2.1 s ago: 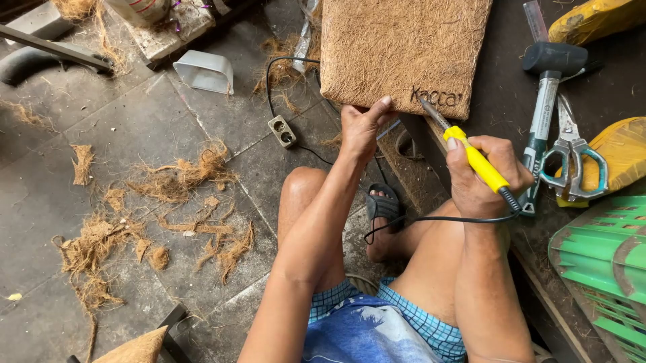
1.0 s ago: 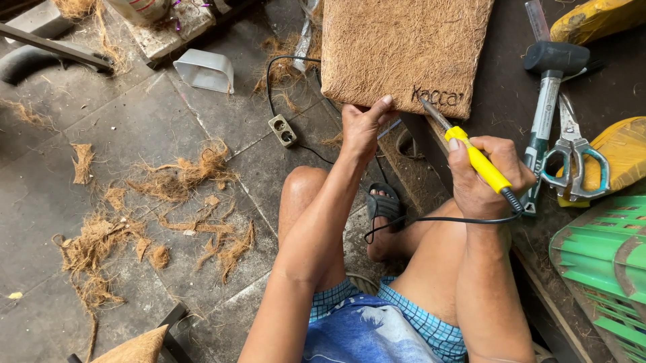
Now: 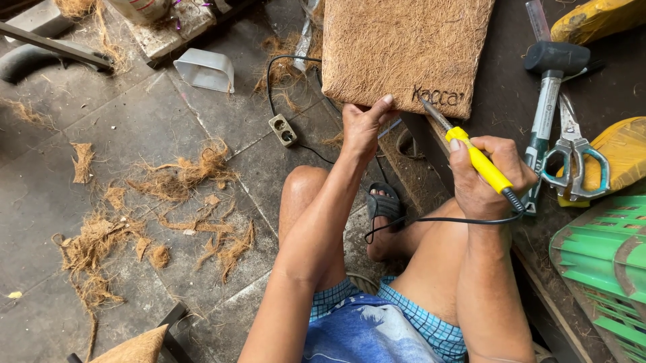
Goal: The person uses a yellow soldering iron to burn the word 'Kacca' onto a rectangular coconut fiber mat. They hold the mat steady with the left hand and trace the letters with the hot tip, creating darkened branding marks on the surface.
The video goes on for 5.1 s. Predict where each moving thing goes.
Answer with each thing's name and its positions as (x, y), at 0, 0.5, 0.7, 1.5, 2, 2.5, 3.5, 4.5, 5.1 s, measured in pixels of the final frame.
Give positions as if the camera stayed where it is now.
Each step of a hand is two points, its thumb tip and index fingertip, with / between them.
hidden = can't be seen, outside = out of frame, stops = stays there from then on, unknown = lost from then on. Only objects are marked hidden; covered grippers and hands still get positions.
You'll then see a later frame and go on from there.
yellow soldering iron: (469, 151) (473, 151) (476, 151) (481, 151) (496, 142) (498, 143) (506, 134) stops
left hand: (393, 98)/(390, 116) (393, 97)/(394, 105) (393, 97)/(395, 105) (392, 97)/(386, 114) (391, 97)/(376, 119) (391, 98)/(377, 117) (391, 96)/(391, 101) (392, 96)/(383, 112) (389, 97)/(373, 107)
right hand: (462, 140)/(478, 143) (463, 139)/(479, 144) (466, 139)/(480, 144) (468, 138)/(483, 143) (480, 130)/(497, 131) (481, 131)/(498, 130) (491, 127)/(505, 123) stops

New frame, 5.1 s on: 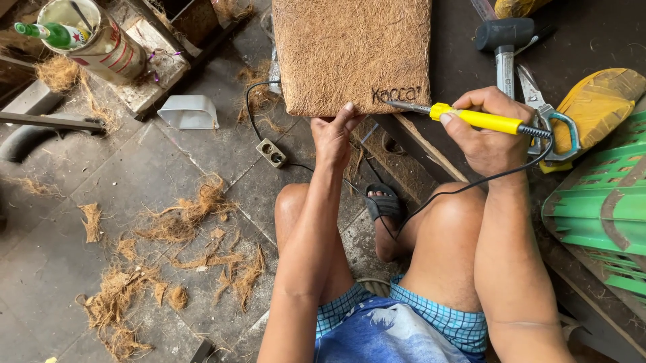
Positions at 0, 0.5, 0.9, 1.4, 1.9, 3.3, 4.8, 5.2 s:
yellow soldering iron: (463, 117) (466, 118) (471, 118) (464, 118) (471, 116) (518, 119) (472, 141) (457, 144)
rectangular coconut fiber mat: (353, 49) (352, 50) (353, 50) (351, 51) (352, 52) (369, 49) (354, 72) (356, 74)
left hand: (352, 105)/(340, 117) (353, 105)/(353, 117) (349, 104)/(330, 114) (351, 104)/(340, 129) (350, 104)/(343, 123) (332, 60)/(321, 56) (315, 81)/(279, 49) (315, 79)/(270, 59)
right hand: (446, 112)/(459, 107) (449, 112)/(461, 108) (454, 113)/(466, 108) (446, 112)/(457, 109) (455, 109)/(466, 105) (518, 119)/(531, 113) (463, 136)/(481, 134) (449, 139)/(466, 139)

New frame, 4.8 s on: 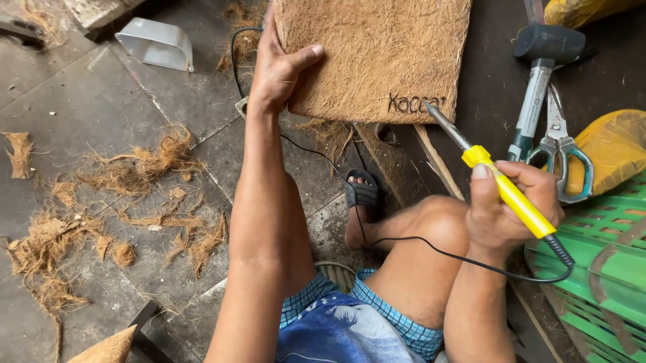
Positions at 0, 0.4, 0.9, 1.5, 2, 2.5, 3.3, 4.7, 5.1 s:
yellow soldering iron: (493, 174) (474, 173) (469, 172) (460, 176) (460, 178) (461, 179) (490, 165) (477, 172) (468, 174)
left hand: (322, 50)/outside (322, 48)/(269, 5) stops
right hand: (487, 168)/(503, 167) (468, 166)/(485, 168) (463, 165)/(481, 166) (452, 167)/(470, 170) (453, 171)/(471, 173) (453, 171)/(471, 173) (480, 157)/(496, 154) (467, 164)/(485, 161) (458, 167)/(476, 166)

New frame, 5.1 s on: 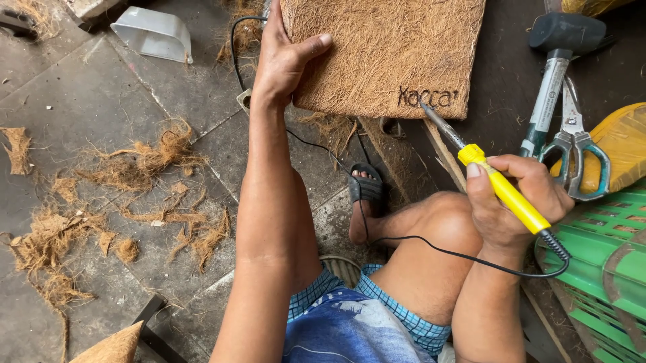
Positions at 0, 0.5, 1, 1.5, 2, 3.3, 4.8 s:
yellow soldering iron: (488, 171) (487, 171) (491, 171) (491, 167) (490, 172) (547, 181) (512, 169)
rectangular coconut fiber mat: (382, 44) (382, 45) (389, 38) (389, 38) (389, 38) (389, 59) (386, 56)
left hand: (331, 36)/outside (331, 36)/outside (293, 16)/outside (42, 80)/(65, 47) (248, 131)/(223, 108) (330, 71)/(286, 37) (331, 76)/(287, 36)
right hand: (478, 164)/(496, 163) (479, 164)/(495, 163) (483, 163)/(497, 163) (484, 159)/(495, 155) (483, 165)/(497, 162) (547, 180)/(562, 172) (507, 158)/(522, 160)

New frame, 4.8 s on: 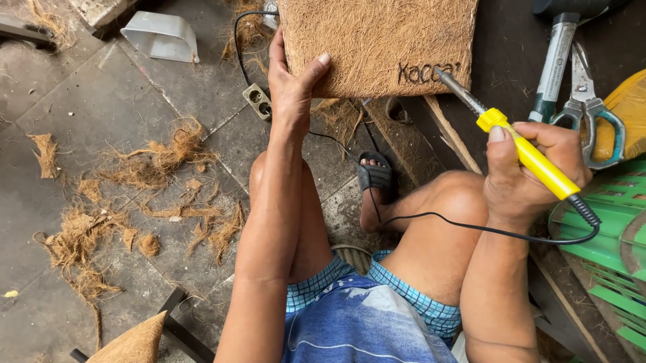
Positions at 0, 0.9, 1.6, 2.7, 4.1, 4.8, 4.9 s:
yellow soldering iron: (511, 139) (496, 135) (480, 139) (502, 138) (477, 143) (470, 147) (470, 146)
right hand: (504, 128)/(521, 129) (489, 122)/(508, 126) (472, 128)/(492, 131) (496, 129)/(515, 131) (467, 132)/(488, 142) (462, 134)/(480, 143) (461, 134)/(479, 143)

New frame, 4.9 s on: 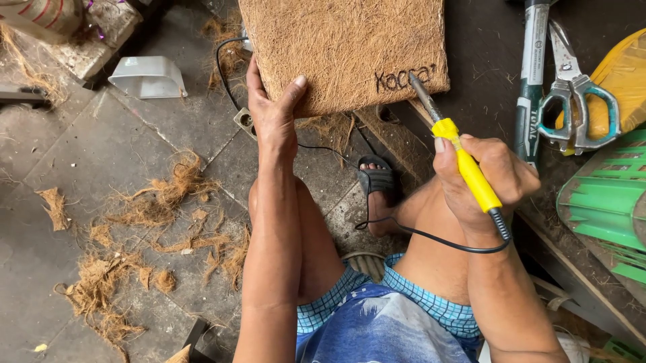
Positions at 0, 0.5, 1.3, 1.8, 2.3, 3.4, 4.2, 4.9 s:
yellow soldering iron: (456, 150) (456, 151) (454, 152) (455, 153) (456, 152) (457, 154) (469, 154) (523, 154)
left hand: (302, 79)/(253, 54) (300, 80)/(254, 53) (300, 80)/(255, 52) (301, 80)/(254, 54) (301, 80)/(255, 53) (301, 80)/(254, 53) (302, 80)/(251, 56) (364, 109)/(344, 126)
right hand: (445, 140)/(466, 145) (444, 142)/(465, 147) (443, 142)/(463, 148) (444, 143)/(464, 148) (446, 143)/(465, 148) (448, 146)/(467, 150) (459, 145)/(478, 148) (517, 149)/(541, 147)

